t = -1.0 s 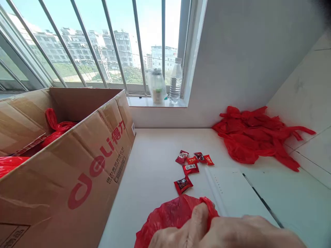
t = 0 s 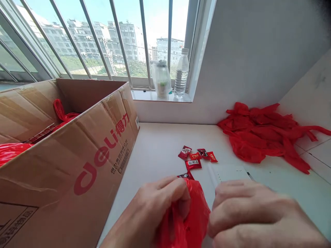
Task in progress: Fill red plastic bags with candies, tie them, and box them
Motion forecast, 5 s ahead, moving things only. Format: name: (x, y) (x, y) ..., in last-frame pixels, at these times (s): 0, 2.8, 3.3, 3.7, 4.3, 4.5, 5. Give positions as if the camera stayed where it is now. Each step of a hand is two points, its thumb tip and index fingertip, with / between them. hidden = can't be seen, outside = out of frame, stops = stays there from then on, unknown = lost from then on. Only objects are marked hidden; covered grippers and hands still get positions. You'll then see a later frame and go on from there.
red plastic bag: (248, 147) (248, 147) (246, 141) (237, 139) (178, 215) (182, 221) (177, 220)

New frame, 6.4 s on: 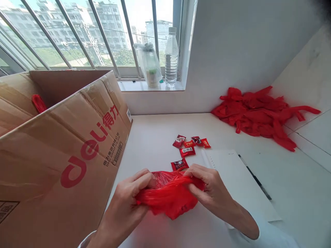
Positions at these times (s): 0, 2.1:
red plastic bag: (170, 194) (181, 206)
left hand: (145, 190)/(145, 199) (154, 210)/(160, 184)
right hand: (191, 183)/(187, 186) (208, 186)/(189, 185)

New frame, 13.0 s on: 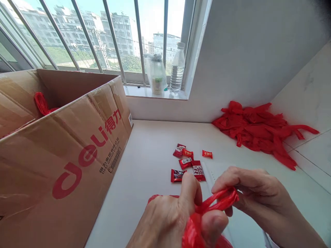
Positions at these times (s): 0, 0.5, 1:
red plastic bag: (199, 226) (202, 224) (205, 222)

